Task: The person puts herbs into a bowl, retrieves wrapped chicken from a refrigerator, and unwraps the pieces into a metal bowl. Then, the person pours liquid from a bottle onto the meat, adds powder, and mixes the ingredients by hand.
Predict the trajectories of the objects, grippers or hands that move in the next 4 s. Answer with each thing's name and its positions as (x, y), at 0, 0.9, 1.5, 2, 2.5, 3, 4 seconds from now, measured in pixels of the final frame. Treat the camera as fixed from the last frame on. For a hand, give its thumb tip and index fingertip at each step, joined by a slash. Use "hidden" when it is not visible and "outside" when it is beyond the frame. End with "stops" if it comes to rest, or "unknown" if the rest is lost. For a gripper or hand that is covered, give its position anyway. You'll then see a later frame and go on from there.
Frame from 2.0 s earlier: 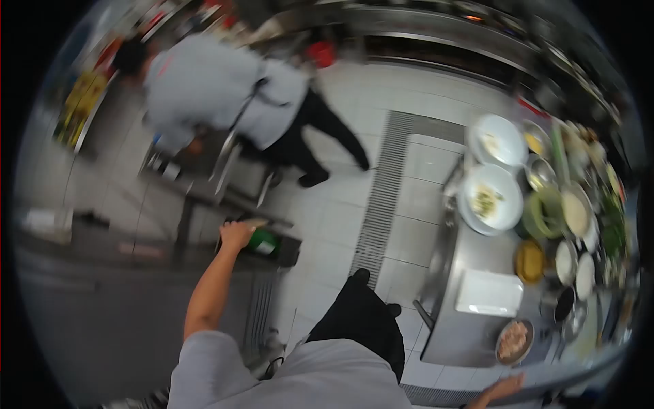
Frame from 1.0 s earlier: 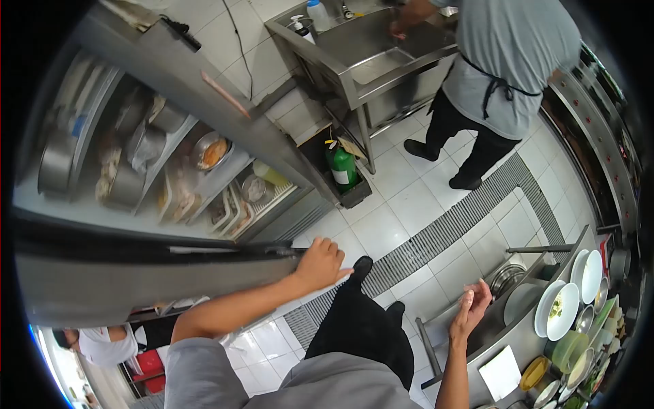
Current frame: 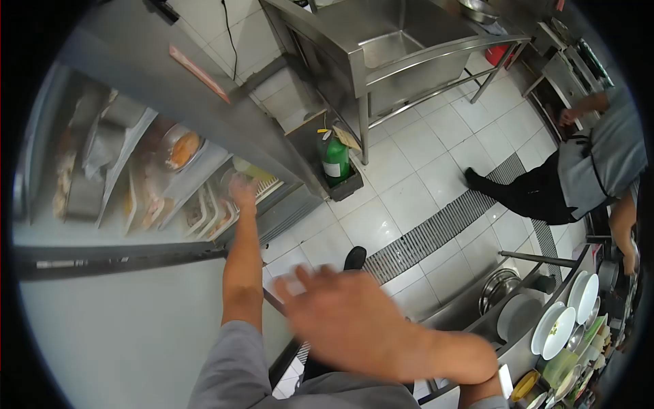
squeeze bottle of yellow liquid: (252, 170) (260, 174) (467, 242) (604, 328) (604, 315) (603, 325) hidden
left hand: (257, 177)/(238, 173) (265, 175)/(240, 172) (413, 235)/(422, 187) (599, 334)/(611, 318) (592, 323)/(595, 329) (594, 325)/(597, 331) unknown
right hand: (300, 310)/(302, 295) (235, 243)/(236, 224) (465, 358)/(469, 347) outside outside outside outside

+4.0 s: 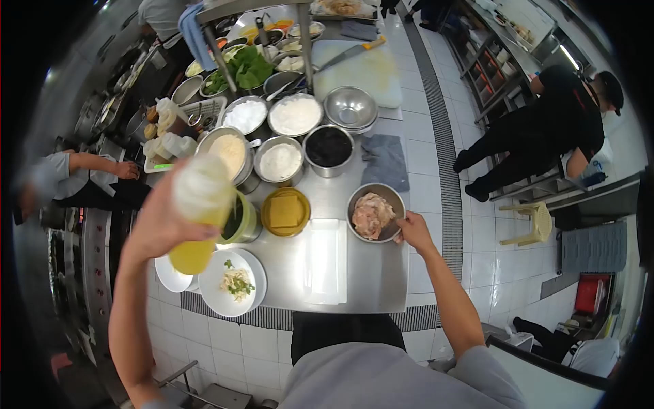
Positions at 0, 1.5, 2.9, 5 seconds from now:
metal bowl of raw chicken: (376, 213) (391, 225) (389, 270) hidden
squeeze bottle of yellow liquid: (198, 215) (353, 258) outside outside
left hand: (213, 232)/(205, 164) (371, 265)/(362, 220) outside unknown
right hand: (396, 217)/(393, 216) (410, 227)/(407, 224) (379, 274)/(372, 260) unknown

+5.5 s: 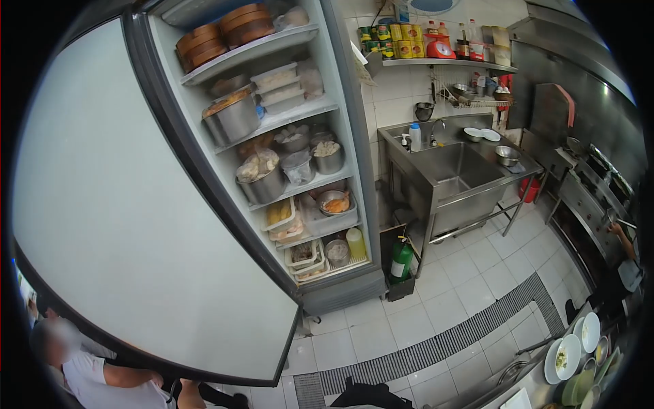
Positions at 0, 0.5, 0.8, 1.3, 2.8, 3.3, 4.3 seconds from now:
refrigerator door: (138, 230) (145, 239) (376, 380) (512, 351) stops

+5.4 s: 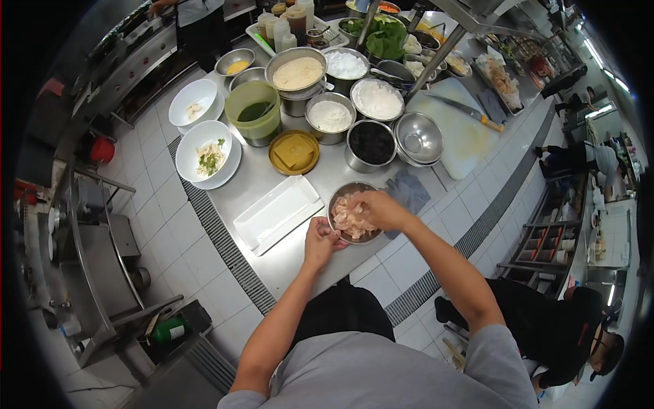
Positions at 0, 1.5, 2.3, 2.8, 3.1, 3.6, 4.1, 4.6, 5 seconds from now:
metal bowl of raw chicken: (357, 213) (351, 119) (357, 89) (342, 191) (348, 224) (366, 224) (363, 216) (360, 200) (372, 140)
left hand: (339, 230)/(330, 221) (341, 139)/(334, 141) (345, 106)/(336, 108) (332, 209)/(322, 212) (339, 241)/(330, 242) (355, 241)/(348, 245) (352, 234)/(344, 236) (348, 226)/(339, 226) (363, 170)/(353, 173)
right hand: (363, 212)/(351, 205) (333, 73)/(330, 64) (355, 77)/(344, 70) (355, 187)/(336, 180) (363, 225)/(345, 209) (367, 211)/(350, 205) (375, 226)/(363, 224) (374, 195)/(364, 185) (346, 53)/(341, 48)

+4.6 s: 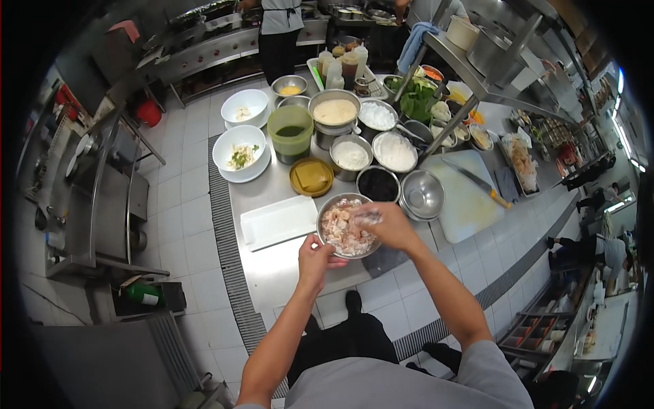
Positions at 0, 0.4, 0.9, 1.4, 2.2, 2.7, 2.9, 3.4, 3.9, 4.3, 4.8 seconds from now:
metal bowl of raw chicken: (349, 226) (373, 178) (369, 171) (363, 161) (318, 268) (338, 253) (340, 253) (340, 253) (345, 249) stops
left hand: (333, 244)/(325, 242) (358, 200)/(349, 200) (358, 193)/(350, 192) (352, 183)/(343, 183) (312, 287)/(303, 287) (329, 270)/(320, 271) (330, 270)/(321, 271) (335, 270)/(327, 269) stops
right hand: (361, 222)/(356, 212) (377, 104)/(376, 99) (372, 116)/(368, 111) (376, 115)/(372, 111) (320, 276)/(309, 245) (343, 249)/(331, 239) (341, 254)/(332, 234) (343, 249)/(334, 234) (345, 256)/(333, 235) (348, 251)/(335, 235) (346, 250)/(337, 233)

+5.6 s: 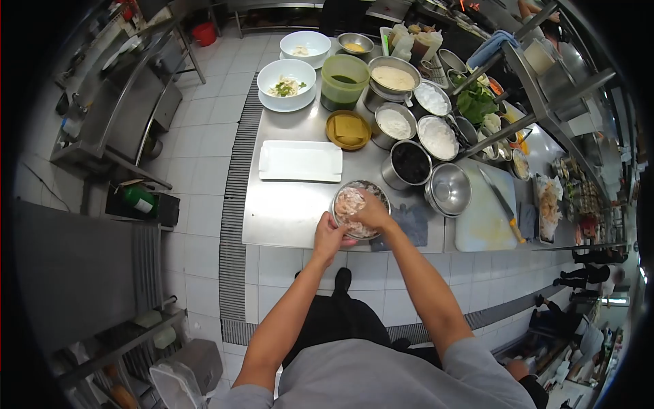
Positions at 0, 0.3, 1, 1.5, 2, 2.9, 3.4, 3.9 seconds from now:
right hand: (348, 215)/(357, 187) (365, 210)/(363, 185) (366, 196)/(364, 191) (353, 212)/(361, 192) (357, 211)/(354, 195) (365, 217)/(362, 210) (358, 232)/(353, 218) (354, 220)/(368, 198)

